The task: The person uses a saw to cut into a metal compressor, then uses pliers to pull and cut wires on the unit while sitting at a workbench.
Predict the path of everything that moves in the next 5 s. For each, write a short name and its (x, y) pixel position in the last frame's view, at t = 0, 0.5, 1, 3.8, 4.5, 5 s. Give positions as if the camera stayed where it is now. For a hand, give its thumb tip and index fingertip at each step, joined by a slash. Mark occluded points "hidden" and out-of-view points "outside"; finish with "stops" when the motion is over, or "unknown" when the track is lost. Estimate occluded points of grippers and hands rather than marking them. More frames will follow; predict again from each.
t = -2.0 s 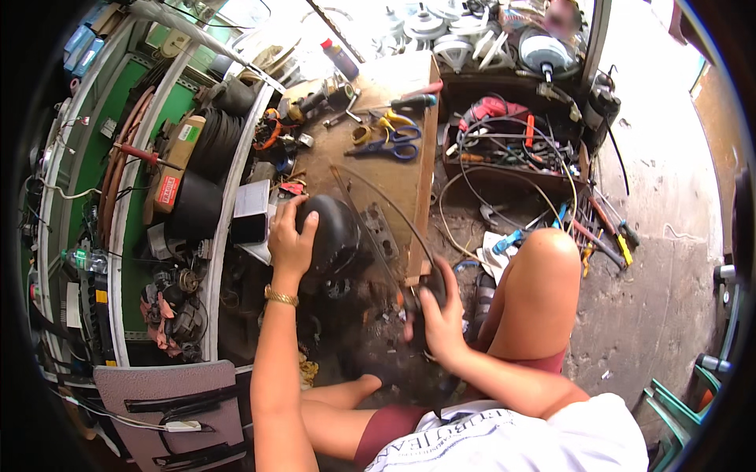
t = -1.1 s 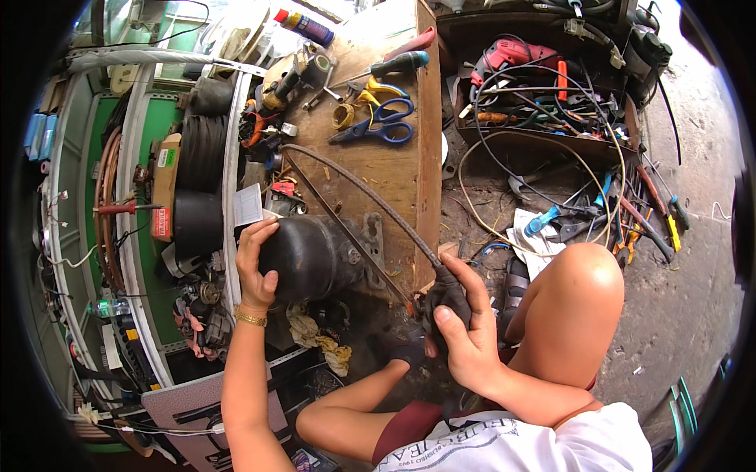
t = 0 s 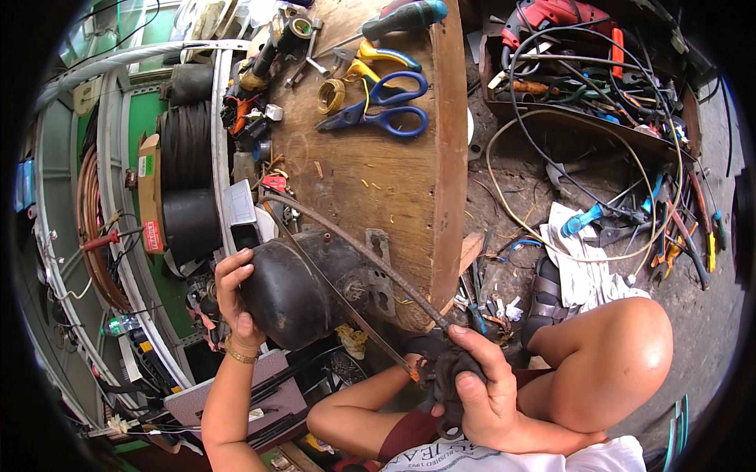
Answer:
bow-frame hacksaw: (396, 297) (388, 291) (352, 255) (368, 235) (390, 206) (380, 229)
black metal compressor: (305, 289) (297, 295) (305, 300) (294, 323) stops
left hand: (246, 315)/(250, 265) (253, 296)/(258, 246) (262, 259)/(264, 240) outside (324, 359)/(312, 349) (280, 323)/(259, 309)
right hand: (458, 375)/(448, 330) (438, 365)/(446, 320) (394, 302)/(401, 233) (398, 276)/(392, 214) (430, 252)/(428, 190) (419, 268)/(417, 206)

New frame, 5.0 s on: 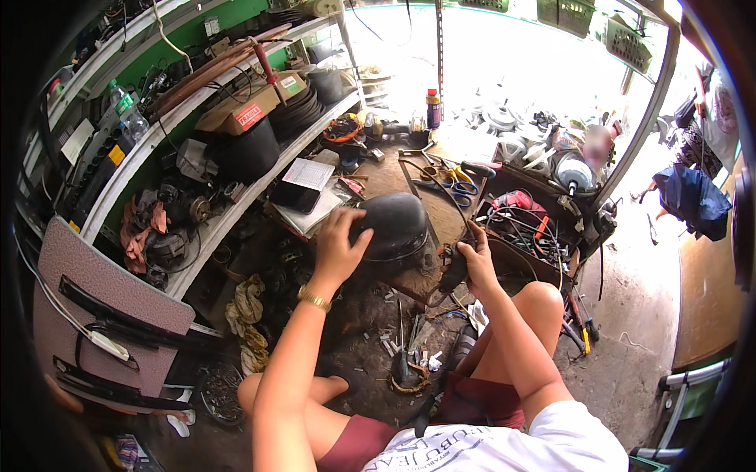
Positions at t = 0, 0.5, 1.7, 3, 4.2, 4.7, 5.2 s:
bow-frame hacksaw: (448, 222) (442, 220) (458, 259) (456, 252) (449, 263) (443, 255) (437, 250)
left hand: (367, 233)/(359, 216) (396, 210)/(379, 197) (399, 206)/(382, 195) (398, 203)/(380, 194) (395, 201)/(376, 192) (387, 197)/(363, 191) (396, 200)/(387, 180)
right hand: (459, 242)/(466, 221) (453, 239)/(461, 217) (454, 301)/(478, 266) (458, 288)/(480, 251) (447, 293)/(470, 258) (435, 288)/(461, 255) (453, 270)/(449, 259)

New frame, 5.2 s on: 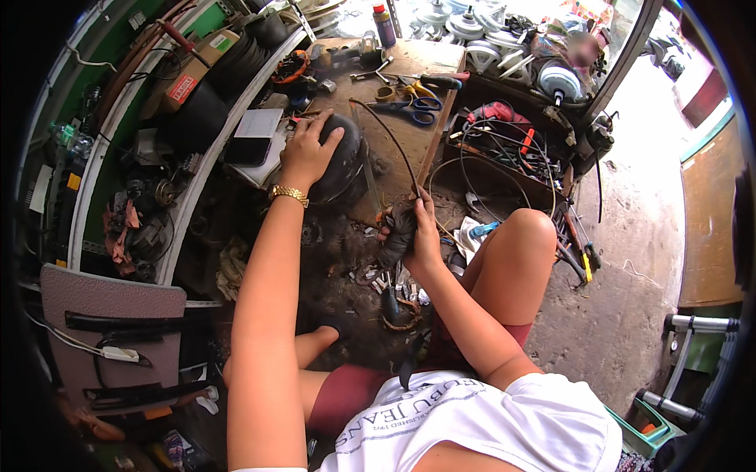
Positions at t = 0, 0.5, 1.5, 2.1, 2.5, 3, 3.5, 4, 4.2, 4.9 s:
bow-frame hacksaw: (397, 179) (393, 175) (404, 178) (408, 179) (415, 184) (384, 147) (399, 171) (398, 151) (395, 165) (394, 168)
left hand: (341, 131)/(331, 112) (343, 130)/(327, 115) (338, 124)/(304, 113) (354, 130)/(320, 109) stops
right hand: (417, 199)/(414, 187) (411, 194)/(414, 177) (434, 187)/(428, 174) (437, 203)/(441, 180) (439, 210)/(443, 185) (412, 177)/(417, 158) (426, 196)/(429, 174) (417, 174)/(421, 154) (422, 189)/(427, 166) (420, 191)/(424, 168)

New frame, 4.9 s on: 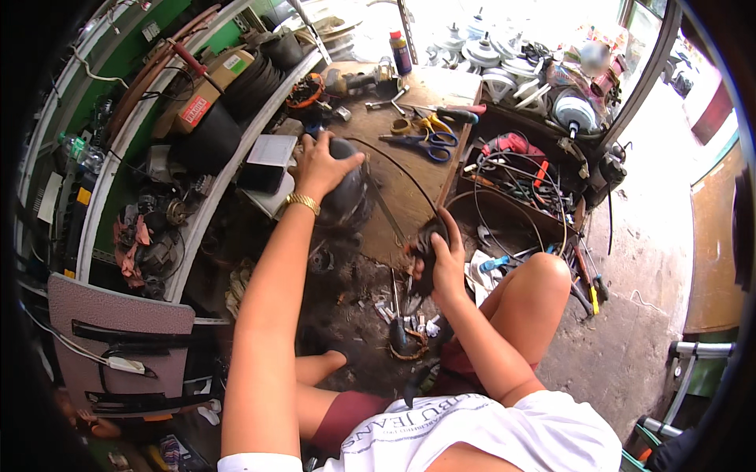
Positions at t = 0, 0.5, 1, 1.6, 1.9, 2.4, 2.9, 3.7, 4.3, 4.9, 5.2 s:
bow-frame hacksaw: (411, 208) (410, 179) (408, 202) (399, 172) (398, 163) (407, 194) (396, 166) (386, 174) (388, 169) (388, 163) (396, 159)
black metal compressor: (341, 185) (348, 179) (338, 184) (345, 178) (346, 174) (340, 179) (342, 172) (333, 178) (341, 175) (343, 174) (350, 171)
left hand: (363, 159)/(333, 136) (366, 158)/(340, 133) (359, 154)/(330, 133) (363, 148)/(330, 130) (364, 148)/(335, 130) (356, 147)/(326, 131) (357, 139)/(326, 126) (348, 144)/(319, 133) (354, 147)/(325, 133) (361, 148)/(332, 131) (364, 145)/(335, 129)
right hand: (436, 232)/(441, 208) (434, 205)/(438, 184) (431, 226)/(436, 202) (416, 204)/(426, 184) (413, 191)/(422, 171) (421, 220)/(431, 196) (411, 194)/(421, 173) (401, 201)/(410, 179) (402, 200)/(414, 179) (404, 194)/(419, 174) (408, 193)/(422, 173)

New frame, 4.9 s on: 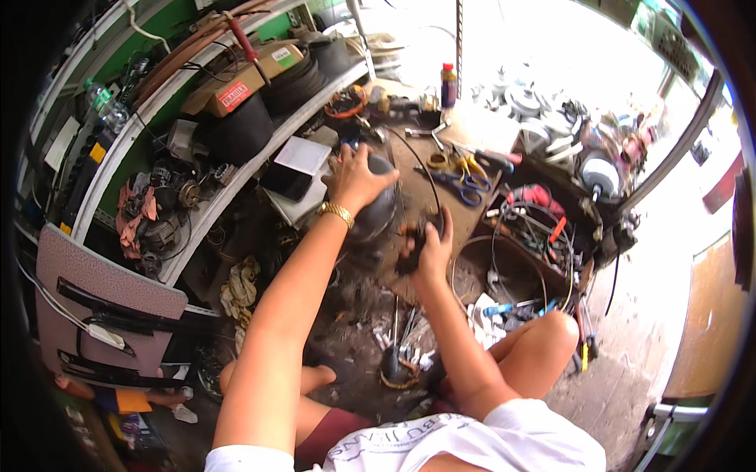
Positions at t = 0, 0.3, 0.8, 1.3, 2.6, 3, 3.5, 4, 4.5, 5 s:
bow-frame hacksaw: (418, 198) (426, 196) (426, 244) (426, 202) (429, 238) (431, 230) (434, 228) (437, 225) (434, 222) (431, 226)
black metal compressor: (371, 201) (378, 199) (365, 206) (376, 200) (365, 199) (352, 199) (353, 199) (352, 200) (354, 199) (359, 199)
left hand: (394, 178)/(367, 154) (398, 176)/(370, 153) (393, 180)/(365, 156) (396, 176)/(368, 154) (386, 169)/(358, 147) (360, 159)/(350, 148) (352, 159)/(344, 150) (345, 160)/(343, 149) (349, 160)/(346, 148) (378, 175)/(366, 150)
right hand: (430, 233)/(446, 214) (433, 232)/(449, 214) (433, 268)/(450, 246) (436, 239)/(453, 220) (442, 264)/(451, 243) (450, 258)/(450, 238) (451, 259)/(450, 245) (455, 261)/(452, 241) (446, 264)/(452, 235) (451, 254)/(451, 234)

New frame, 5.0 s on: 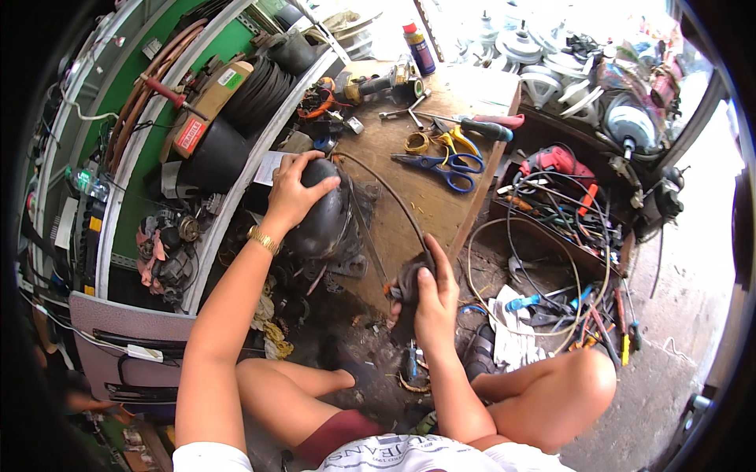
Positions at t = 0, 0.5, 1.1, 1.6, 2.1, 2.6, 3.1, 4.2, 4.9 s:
bow-frame hacksaw: (397, 236) (376, 203) (384, 253) (376, 206) (383, 269) (369, 218) (383, 264) (383, 252) (411, 246)
black metal compressor: (323, 212) (328, 207) (323, 212) (336, 206) (327, 209) (330, 208) (329, 207) (323, 219) (339, 223)
left hand: (335, 182)/(321, 156) (341, 178)/(323, 156) (343, 180)/(323, 160) (346, 171)/(322, 155) (338, 176)/(313, 161) (344, 171)/(319, 156) (339, 171)/(314, 158) (343, 198)/(334, 166) (356, 188)/(339, 168)
right hand: (424, 269)/(428, 240) (405, 254)/(413, 225) (402, 277)/(415, 246) (388, 255)/(402, 224) (389, 301)/(406, 269) (388, 270)/(403, 238) (388, 292)/(405, 258) (401, 293)/(414, 260) (436, 269)/(437, 240)

